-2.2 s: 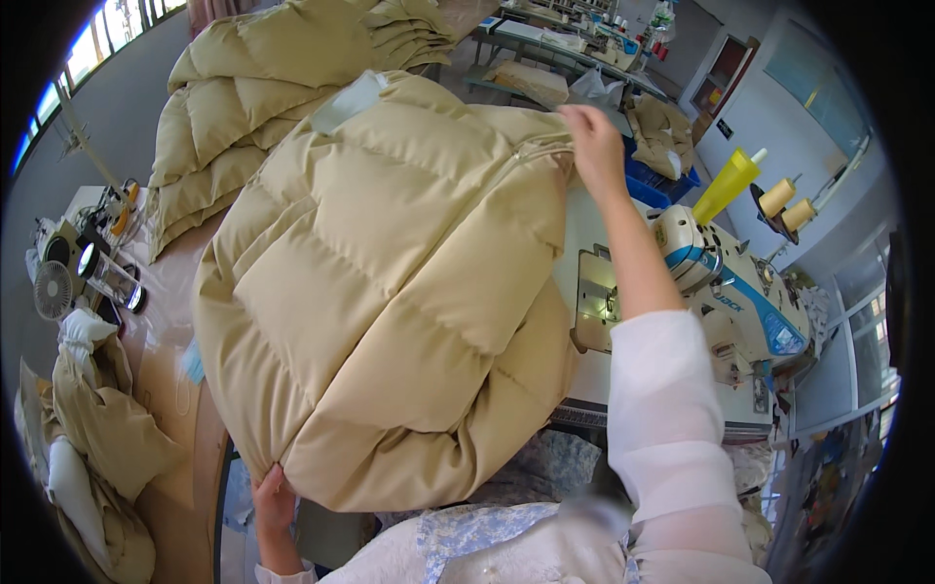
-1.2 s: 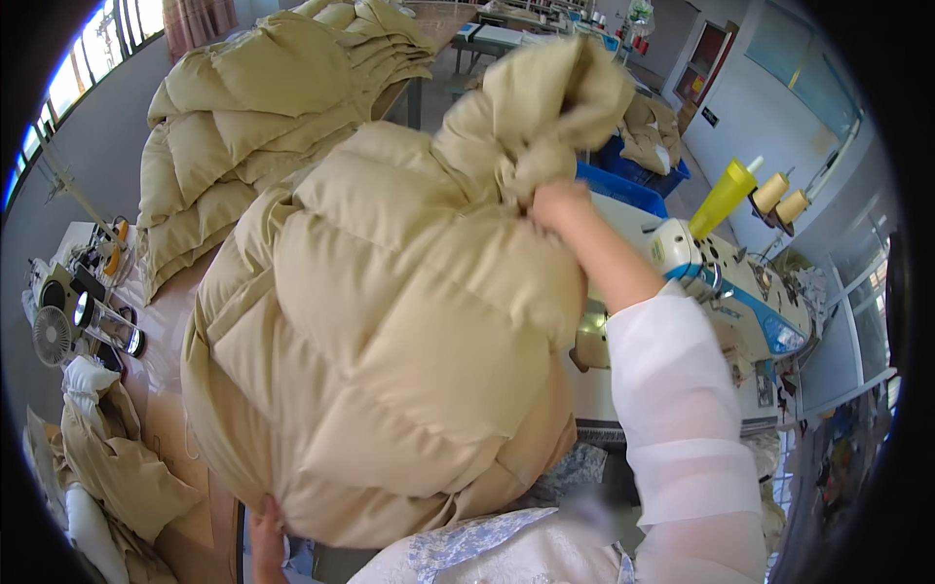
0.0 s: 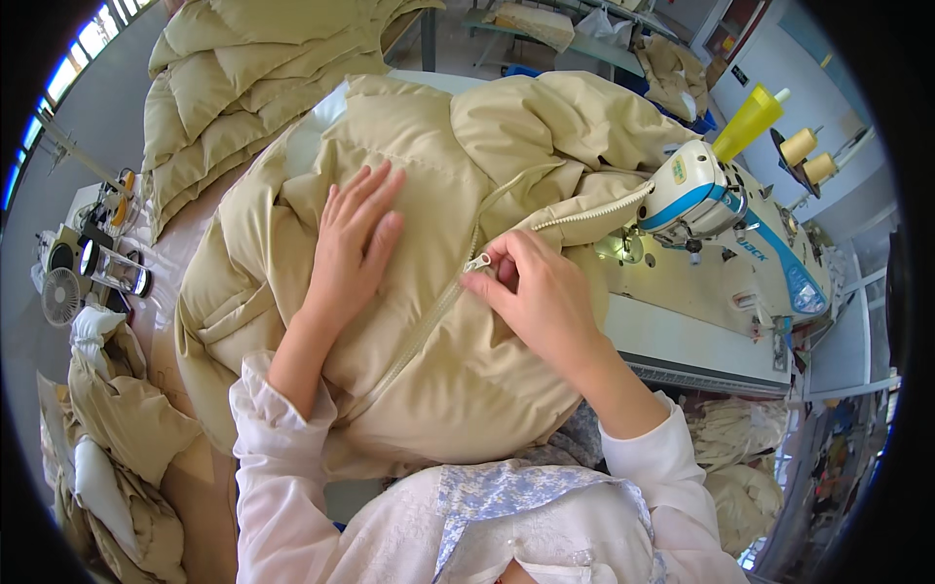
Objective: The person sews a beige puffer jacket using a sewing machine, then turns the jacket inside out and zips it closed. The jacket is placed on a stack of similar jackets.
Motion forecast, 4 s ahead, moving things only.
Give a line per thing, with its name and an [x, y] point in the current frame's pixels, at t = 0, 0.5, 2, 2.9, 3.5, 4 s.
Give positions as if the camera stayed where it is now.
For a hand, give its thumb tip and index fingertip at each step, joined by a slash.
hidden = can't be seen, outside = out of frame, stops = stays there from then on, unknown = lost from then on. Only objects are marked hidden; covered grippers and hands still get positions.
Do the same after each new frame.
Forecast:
beige puffer jacket with zipper: [416, 270] [414, 262] [395, 269] [435, 262] [427, 269] [426, 264]
left hand: [399, 222]/[401, 177] [415, 322]/[422, 264] [430, 371]/[391, 372] [439, 327]/[414, 317] [383, 203]/[385, 163] [390, 214]/[403, 170]
right hand: [471, 279]/[497, 266] [499, 217]/[520, 224] [431, 346]/[450, 349] [588, 170]/[601, 131] [478, 375]/[469, 310] [486, 371]/[479, 317]

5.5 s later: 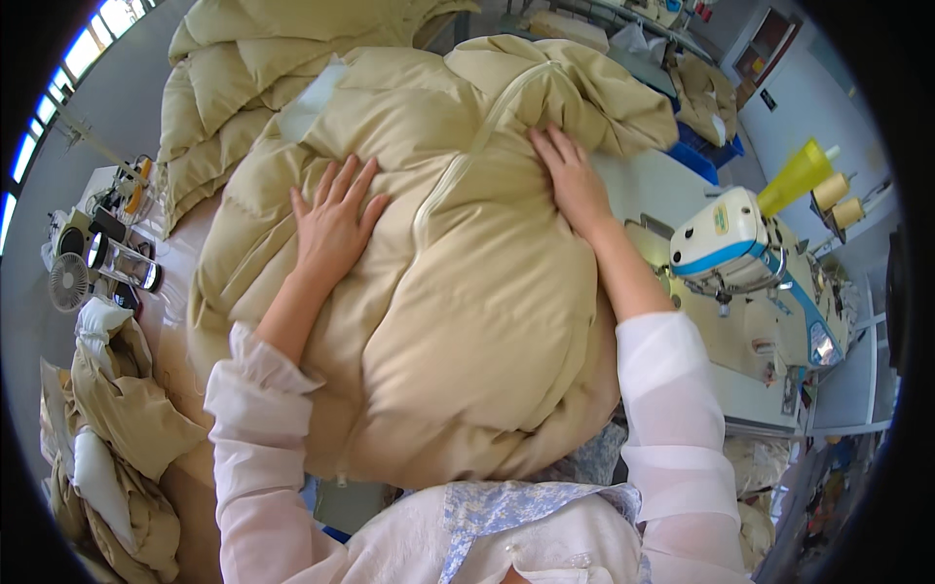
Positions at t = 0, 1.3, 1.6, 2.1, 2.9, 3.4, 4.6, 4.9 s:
beige puffer jacket with zipper: [424, 263] [395, 284] [383, 299] [379, 336] [406, 309] [428, 272] [431, 244] [444, 247]
left hand: [380, 207]/[369, 166] [357, 290]/[350, 239] [288, 334]/[288, 308] [341, 458]/[366, 443] [339, 459]/[355, 476] [508, 247]/[522, 194] [540, 109]/[530, 136] [560, 68]/[534, 107]
right hand: [548, 174]/[532, 133] [505, 339]/[484, 292] [510, 334]/[487, 286] [518, 318]/[495, 275] [505, 349]/[488, 303] [491, 389]/[481, 342] outside/[549, 62] [591, 29]/[544, 90]

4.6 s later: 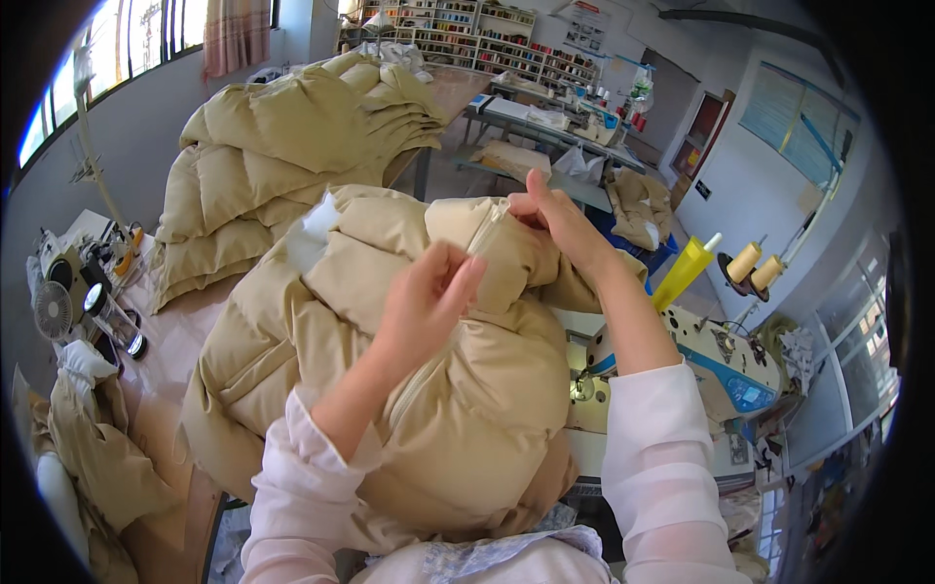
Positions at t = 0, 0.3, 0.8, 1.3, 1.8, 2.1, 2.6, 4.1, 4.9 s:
beige puffer jacket with zipper: [402, 358] [411, 360] [407, 363] [404, 354] [369, 385] [384, 393] [393, 406] [382, 450] [380, 457]
left hand: [480, 265]/[473, 282] [497, 231]/[478, 259] [490, 256]/[490, 267] [390, 406]/[382, 411] [302, 526]/[304, 531] [304, 526]/[306, 530] [303, 551]/[304, 553] [332, 537]/[337, 519] [340, 529]/[344, 518]
right hand: [529, 170]/[493, 220] [518, 203]/[487, 244] [502, 223]/[494, 246] [545, 138]/[537, 151] [428, 270]/[425, 250] [384, 481]/[383, 467] [481, 522]/[484, 503] [348, 566]/[347, 560] [358, 557]/[362, 554]

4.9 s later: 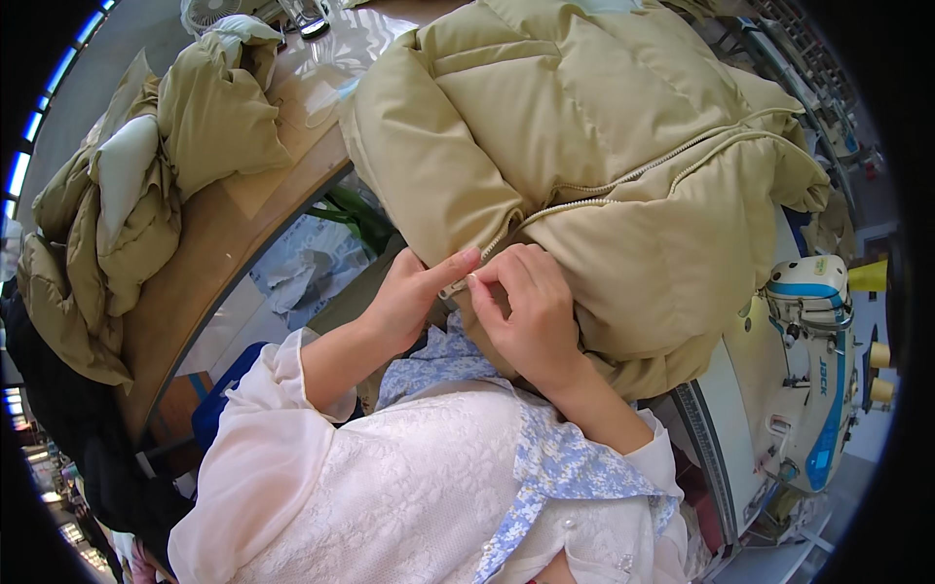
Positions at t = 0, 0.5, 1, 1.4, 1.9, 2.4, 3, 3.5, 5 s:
beige puffer jacket with zipper: [584, 190] [620, 181] [655, 191] [679, 195] [704, 215] [680, 161] [748, 60] [810, 173] [788, 155]
left hand: [477, 244]/[484, 241] [480, 253]/[494, 234] [536, 423]/[562, 413] [578, 438]/[582, 429] [586, 426]/[571, 388] [654, 188]/[665, 109] unknown
right hand: [470, 292]/[480, 288] [492, 370]/[502, 359] [730, 158]/[744, 206] [816, 171]/[798, 182] [804, 201]/[784, 222] [611, 232]/[651, 201] [700, 239]/[713, 210] [664, 249]/[670, 222] [692, 252]/[685, 231]

